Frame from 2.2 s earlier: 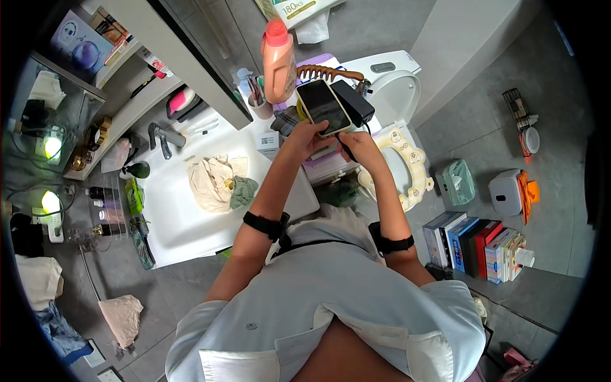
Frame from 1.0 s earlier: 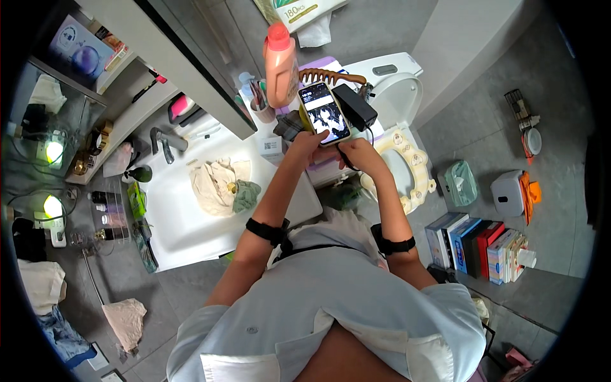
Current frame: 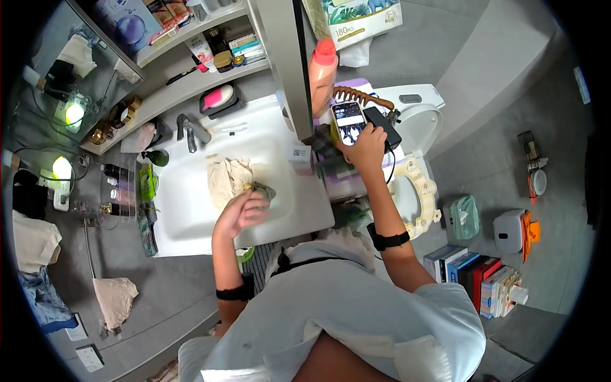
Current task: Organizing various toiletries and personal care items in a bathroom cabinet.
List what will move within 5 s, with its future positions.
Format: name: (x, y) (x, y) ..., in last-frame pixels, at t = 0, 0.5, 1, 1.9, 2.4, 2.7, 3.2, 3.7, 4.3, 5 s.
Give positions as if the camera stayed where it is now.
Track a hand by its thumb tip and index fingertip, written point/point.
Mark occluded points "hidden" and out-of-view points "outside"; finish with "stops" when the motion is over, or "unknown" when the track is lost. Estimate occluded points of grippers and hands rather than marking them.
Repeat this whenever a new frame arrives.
left hand: (249, 189)/(261, 196) (239, 209)/(248, 214) (283, 174)/(275, 149) (293, 183)/(293, 157) (294, 169)/(292, 145) (291, 172)/(287, 148) (290, 202)/(291, 194) (259, 208)/(254, 197) (269, 197)/(260, 184) (265, 191)/(255, 183)
right hand: (342, 142)/(367, 128) (344, 143)/(373, 127) (361, 176)/(394, 160) (342, 135)/(367, 126) (343, 136)/(370, 126) (332, 144)/(363, 120) (293, 173)/(297, 150) (297, 169)/(297, 150) (304, 170)/(301, 153) (301, 170)/(299, 155)

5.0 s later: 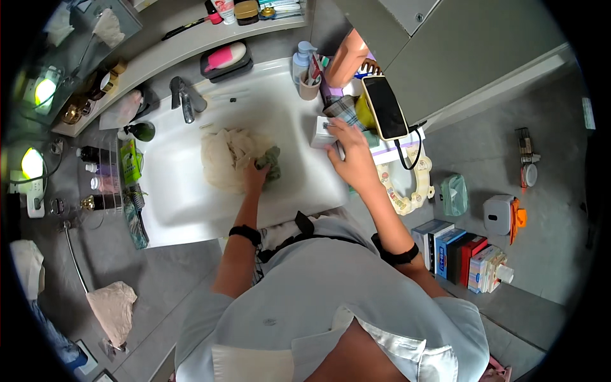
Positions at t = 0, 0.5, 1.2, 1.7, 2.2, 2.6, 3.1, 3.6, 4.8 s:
green cloth: (271, 163) (274, 178) (266, 180) (254, 196) (189, 229) (284, 212) (397, 243) (413, 239) (488, 264)
small gold bottle: hidden hidden (269, 171) (254, 176) (214, 184) (277, 184) (347, 197) (357, 201) (451, 238)
left hand: (267, 164)/(255, 155) (267, 164)/(276, 156) (284, 173)/(273, 151) (262, 175)/(258, 154) (239, 180)/(220, 155) (284, 185)/(281, 159) (329, 198)/(330, 168) (340, 198)/(344, 173) (418, 239)/(431, 221)
right hand: (332, 145)/(331, 128) (281, 188)/(270, 157) (288, 158)/(290, 133) (281, 162)/(280, 142) (243, 168)/(246, 141) (300, 182)/(303, 154) (342, 210)/(349, 184) (362, 203)/(377, 180) (421, 242)/(434, 236)

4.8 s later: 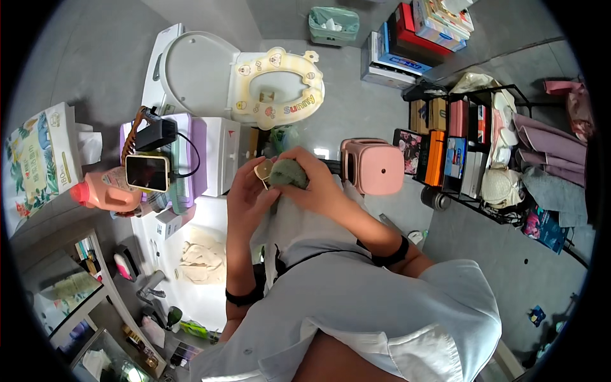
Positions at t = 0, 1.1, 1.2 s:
green cloth: (288, 175) (388, 114) (389, 115)
small gold bottle: (264, 171) (377, 98) (377, 99)
left hand: (274, 187)/(262, 157) (370, 107)/(374, 92) (370, 106)/(371, 90)
right hand: (280, 186)/(282, 160) (373, 122)/(374, 104) (375, 119)/(378, 102)

